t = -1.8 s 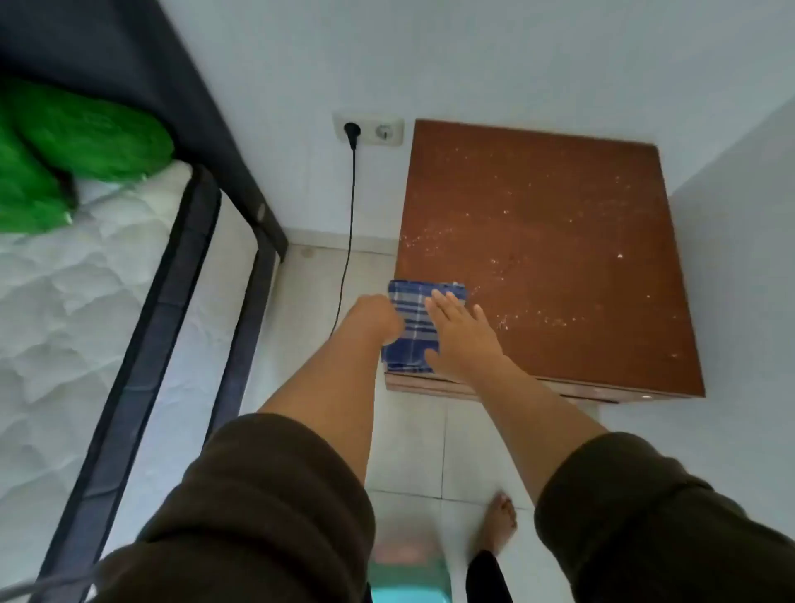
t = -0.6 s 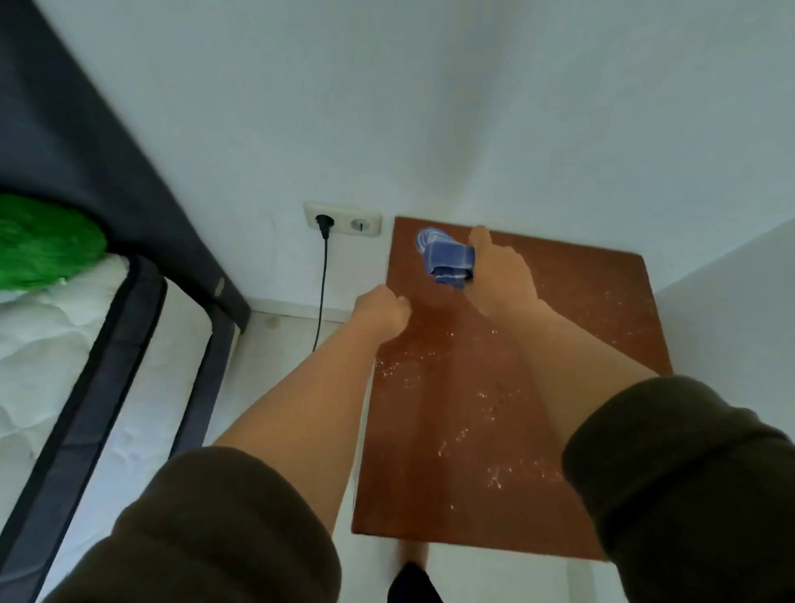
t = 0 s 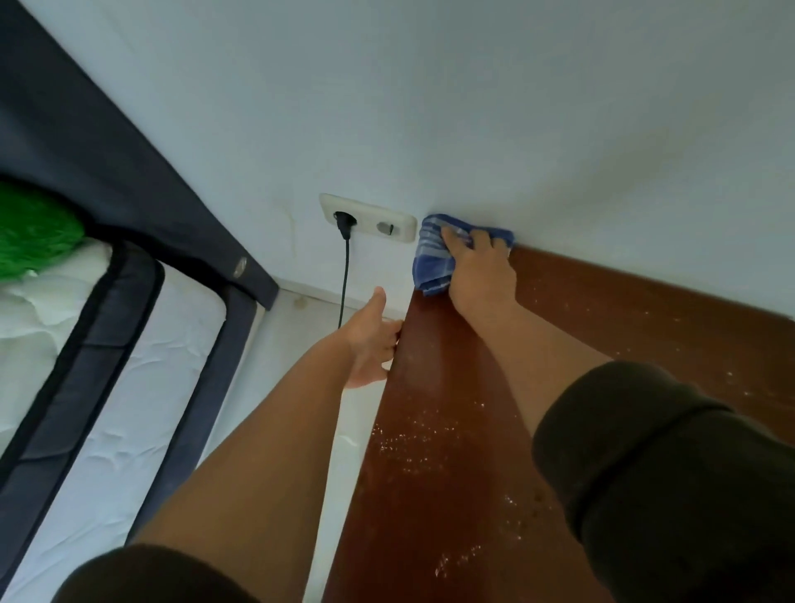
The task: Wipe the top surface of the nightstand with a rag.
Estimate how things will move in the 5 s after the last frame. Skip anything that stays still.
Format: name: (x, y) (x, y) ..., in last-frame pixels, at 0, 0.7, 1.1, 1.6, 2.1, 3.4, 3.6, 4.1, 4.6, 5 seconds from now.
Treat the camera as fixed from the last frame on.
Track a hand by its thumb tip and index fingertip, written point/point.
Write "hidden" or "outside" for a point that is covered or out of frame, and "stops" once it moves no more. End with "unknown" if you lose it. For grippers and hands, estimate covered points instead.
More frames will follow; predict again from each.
blue plaid rag: (445, 251) (408, 359) (383, 480) (502, 300) (502, 260) (574, 311) (571, 275) (557, 309) (512, 483) (577, 443)
left hand: (385, 287)/(415, 330) (344, 324)/(380, 352) (342, 389)/(391, 456) (419, 369)/(433, 314) (426, 367)/(447, 303) (494, 384)/(504, 318) (491, 383)/(506, 313) (491, 386)/(507, 315) (464, 427)/(480, 378) (498, 435)/(510, 380)
right hand: (458, 263)/(451, 219) (425, 353)/(410, 320) (393, 479)/(385, 435) (529, 290)/(509, 273) (522, 257)/(513, 237) (605, 304)/(582, 285) (601, 271)/(584, 249) (582, 303)/(566, 284) (543, 483)/(521, 443) (615, 437)/(585, 399)

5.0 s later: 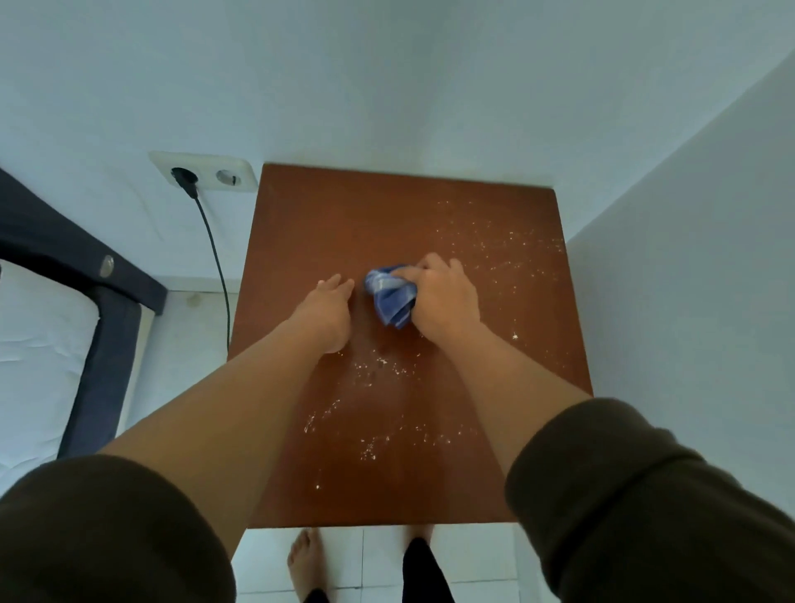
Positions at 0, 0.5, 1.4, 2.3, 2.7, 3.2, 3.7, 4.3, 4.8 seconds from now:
blue plaid rag: (393, 295) (421, 186) (422, 340) (467, 195) (464, 197) (474, 331) (517, 281) (515, 200) (518, 221)
left hand: (339, 312)/(345, 270) (375, 293)/(377, 232) (373, 299)/(373, 262) (419, 291)/(426, 228) (419, 292)/(426, 230) (414, 288)/(434, 251) (466, 288)/(461, 239) (482, 274)/(490, 220) (485, 277)/(491, 223)
right hand: (415, 280)/(393, 261) (434, 171)/(422, 165) (442, 328)/(425, 311) (484, 176)/(471, 174) (477, 190)/(466, 178) (497, 320)/(476, 301) (537, 266)/(515, 253) (527, 187)/(515, 174) (533, 214)/(520, 200)

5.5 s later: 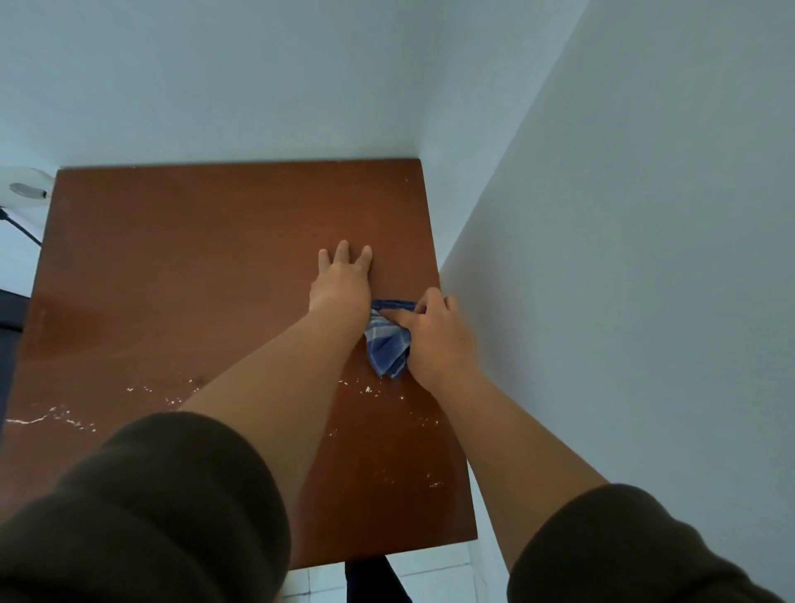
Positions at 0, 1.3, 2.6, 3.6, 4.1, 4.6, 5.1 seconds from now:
blue plaid rag: (389, 338) (45, 363) outside (131, 366) (121, 568) (164, 556) (196, 362)
left hand: (345, 282)/(364, 234) outside/(33, 291) (13, 532)/(24, 452) (75, 471)/(80, 367) (70, 477)/(69, 400) (148, 496)/(130, 414) (174, 463)/(162, 368)
right hand: (396, 317)/(387, 319) (56, 347)/(45, 323) outside (148, 361)/(130, 333) (126, 559)/(125, 530) (170, 546)/(155, 516) (208, 355)/(202, 329)

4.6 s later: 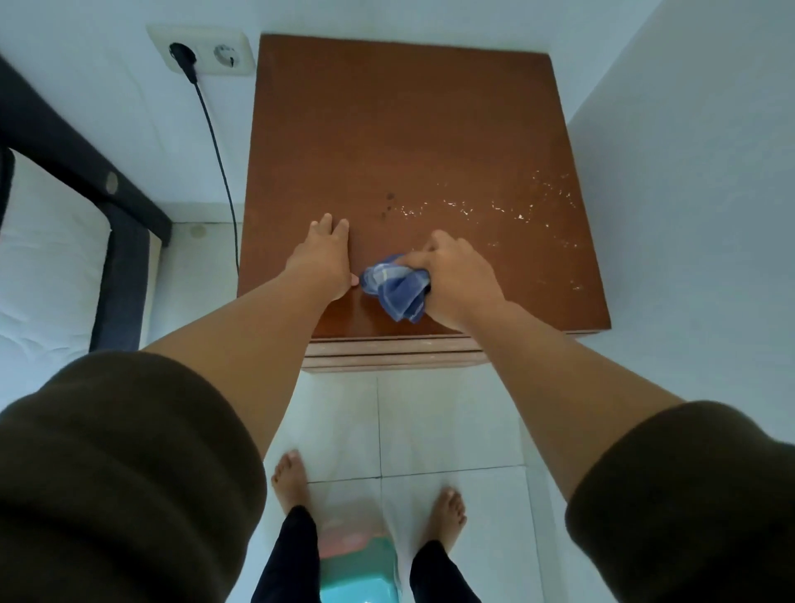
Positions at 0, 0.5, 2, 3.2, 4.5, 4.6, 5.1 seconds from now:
blue plaid rag: (397, 290) (397, 173) (466, 256) (488, 302) (526, 155) (523, 158) (541, 238)
left hand: (352, 276)/(339, 213) (366, 260)/(357, 186) (421, 259)/(414, 194) (424, 263)/(422, 192) (480, 254)/(476, 179) stops
right hand: (408, 276)/(389, 262) (413, 162)/(402, 147) (475, 244)/(463, 230) (496, 295)/(487, 284) (547, 139)/(534, 132) (543, 145)/(529, 135) (552, 222)/(535, 211)

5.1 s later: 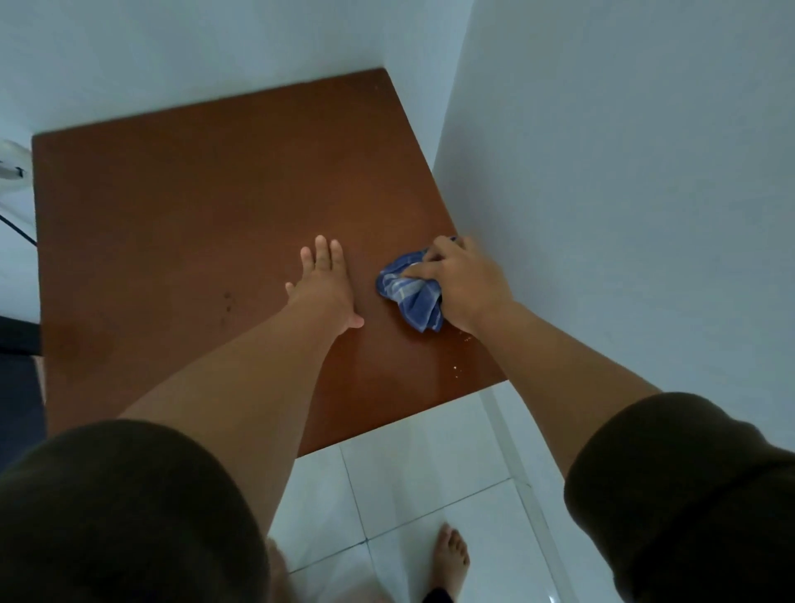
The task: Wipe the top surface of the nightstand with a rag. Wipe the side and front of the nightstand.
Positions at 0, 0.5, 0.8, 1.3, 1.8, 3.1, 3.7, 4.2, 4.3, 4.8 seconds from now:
blue plaid rag: (414, 292) (463, 427) (519, 430) (519, 396) (523, 409) (166, 524) (145, 555) (145, 520) (141, 510) (132, 512)
left hand: (355, 322)/(329, 238) (354, 352)/(356, 286) (396, 351)/(403, 306) (492, 343)/(499, 307) (477, 353)/(488, 317) (78, 497)/(83, 473) (56, 546)/(83, 531) (50, 535)/(89, 514) (50, 534)/(88, 517) (47, 531)/(90, 521)
right hand: (419, 274)/(401, 262) (465, 418)/(453, 402) (531, 436)/(515, 427) (513, 410)/(514, 393) (506, 418)/(527, 405) (174, 527)/(161, 512) (153, 558)/(127, 546) (156, 524)/(137, 507) (155, 515)/(135, 495) (157, 511)/(135, 499)

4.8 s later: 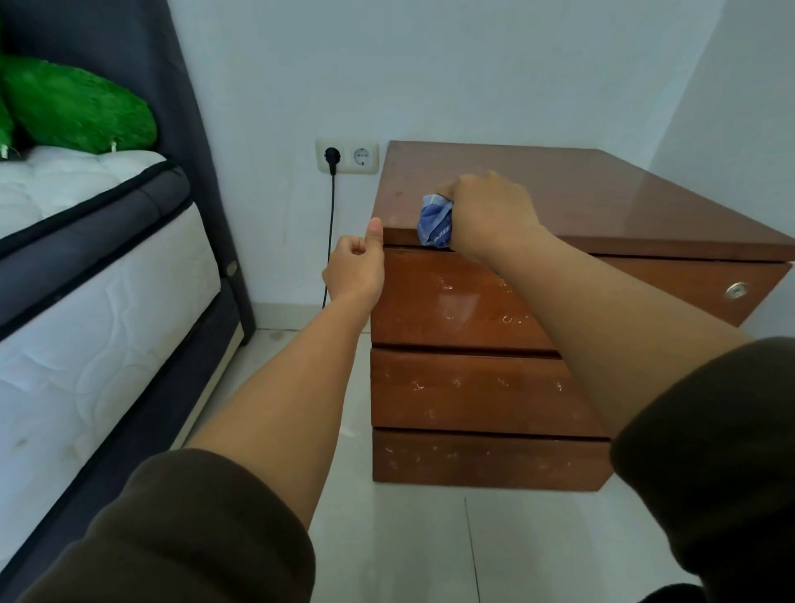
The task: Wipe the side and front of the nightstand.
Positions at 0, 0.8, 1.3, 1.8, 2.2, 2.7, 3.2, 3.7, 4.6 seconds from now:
blue plaid rag: (436, 221) (395, 257) (508, 256) (752, 265) (772, 284) (656, 285) (626, 277) (413, 276) (386, 354)
wooden drawer with silver lock: (547, 305) (582, 316) (589, 324) (579, 330) (555, 318) (551, 312) (549, 303) (559, 303) (559, 303)
left hand: (372, 215)/(374, 251) (332, 215)/(381, 250) (487, 227)/(448, 268) (734, 255)/(655, 287) (650, 259)/(649, 232) (517, 256)/(528, 224) (494, 226)/(494, 223) (343, 249)/(388, 214) (353, 241)/(391, 215)
right hand: (468, 209)/(446, 208) (409, 239)/(392, 221) (527, 252)/(510, 238) (769, 264)/(746, 250) (773, 280)/(762, 276) (663, 283)/(662, 275) (631, 273)/(634, 261) (410, 283)/(412, 259) (391, 347)/(378, 324)

